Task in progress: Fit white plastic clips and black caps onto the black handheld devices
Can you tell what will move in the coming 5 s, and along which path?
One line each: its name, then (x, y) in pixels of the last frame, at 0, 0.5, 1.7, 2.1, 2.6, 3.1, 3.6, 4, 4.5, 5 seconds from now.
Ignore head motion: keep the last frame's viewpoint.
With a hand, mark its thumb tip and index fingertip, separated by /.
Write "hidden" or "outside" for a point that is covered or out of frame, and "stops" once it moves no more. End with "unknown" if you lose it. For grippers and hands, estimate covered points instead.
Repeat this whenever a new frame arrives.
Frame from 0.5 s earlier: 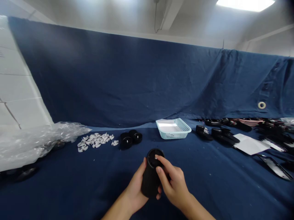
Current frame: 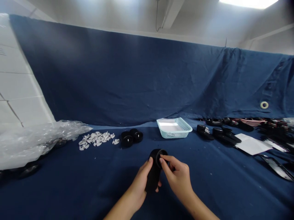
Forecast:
black handheld device: (155, 169) (155, 169) (154, 174) (153, 177) (153, 177) (156, 164) (155, 162) (155, 162) (149, 164) (144, 167)
left hand: (153, 158)/(161, 164) (154, 160)/(159, 162) (148, 158)/(168, 180) (151, 161)/(168, 191) (148, 159)/(169, 180) (155, 161)/(159, 160) (155, 165)/(149, 154) (156, 166)/(151, 155) (148, 157)/(153, 161) (137, 154)/(152, 164)
right hand: (162, 161)/(160, 158) (163, 161)/(160, 160) (167, 162)/(163, 153) (166, 165)/(163, 154) (167, 164)/(163, 153) (171, 156)/(164, 150) (162, 160)/(163, 149) (162, 161)/(163, 150) (167, 155)/(163, 151) (153, 162)/(153, 164)

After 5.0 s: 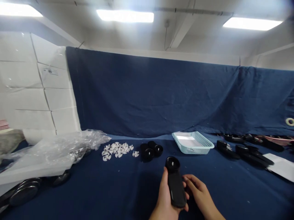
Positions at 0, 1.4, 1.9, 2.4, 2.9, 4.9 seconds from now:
black handheld device: (175, 182) (186, 177) (187, 178) (187, 179) (188, 179) (177, 178)
left hand: (166, 167)/(183, 179) (187, 175)/(189, 173) (193, 182)/(186, 170) (193, 182)/(186, 171) (193, 182)/(187, 171) (184, 185)/(188, 191)
right hand: (184, 178)/(182, 180) (197, 179)/(195, 177) (199, 180)/(198, 180) (199, 181)/(198, 180) (199, 181)/(197, 181) (128, 169)/(126, 159)

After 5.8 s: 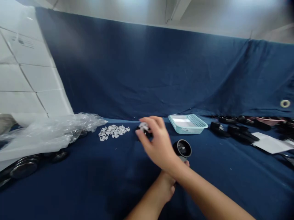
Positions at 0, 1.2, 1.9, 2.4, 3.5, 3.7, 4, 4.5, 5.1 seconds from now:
white plastic bladed clip: (144, 126) (182, 149) (185, 150) (184, 148) stops
right hand: (142, 132)/(141, 122) (188, 154)/(190, 147) (188, 154)/(188, 144) (187, 152)/(188, 142) (191, 148)/(186, 143) (191, 147)/(187, 143) (192, 149)/(191, 145) (194, 151)/(191, 149) (192, 150)/(189, 147)

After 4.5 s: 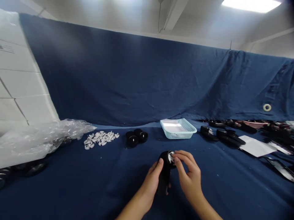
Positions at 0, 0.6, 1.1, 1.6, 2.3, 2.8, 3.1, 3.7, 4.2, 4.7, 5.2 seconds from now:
black handheld device: (164, 172) (164, 172) (163, 171) (164, 171) (164, 168) (162, 168) (162, 167) (162, 163) (162, 161) stops
left hand: (163, 159)/(169, 165) (161, 158)/(167, 163) (160, 158)/(165, 161) (162, 158)/(166, 161) (162, 158)/(166, 160) (159, 157)/(166, 164) (159, 157)/(165, 161) (160, 157)/(162, 156) (160, 159)/(159, 152) stops

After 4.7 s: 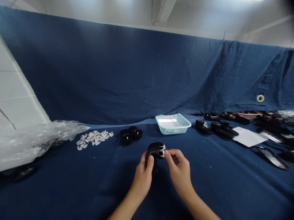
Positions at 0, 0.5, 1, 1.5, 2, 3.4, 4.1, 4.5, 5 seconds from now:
left hand: (151, 155)/(151, 148) (150, 155)/(151, 150) (151, 155)/(152, 151) (151, 156)/(152, 152) (152, 155)/(153, 152) (152, 155)/(157, 155) (150, 155)/(156, 155) (151, 156)/(154, 153) (152, 155)/(155, 152)

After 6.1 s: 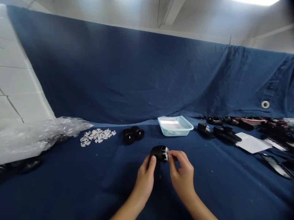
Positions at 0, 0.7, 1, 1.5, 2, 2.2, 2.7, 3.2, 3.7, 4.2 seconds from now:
black handheld device: (158, 160) (157, 160) (157, 160) (157, 161) (156, 161) (156, 161) (157, 159) (155, 154) (155, 154) (155, 157)
left hand: (155, 156)/(157, 154) (155, 156)/(158, 154) (154, 156)/(158, 153) (154, 155)/(158, 154) (153, 155)/(159, 156) (153, 155)/(159, 156) (154, 155)/(156, 152) (157, 157)/(154, 147) (158, 158)/(153, 146) (156, 156)/(154, 150)

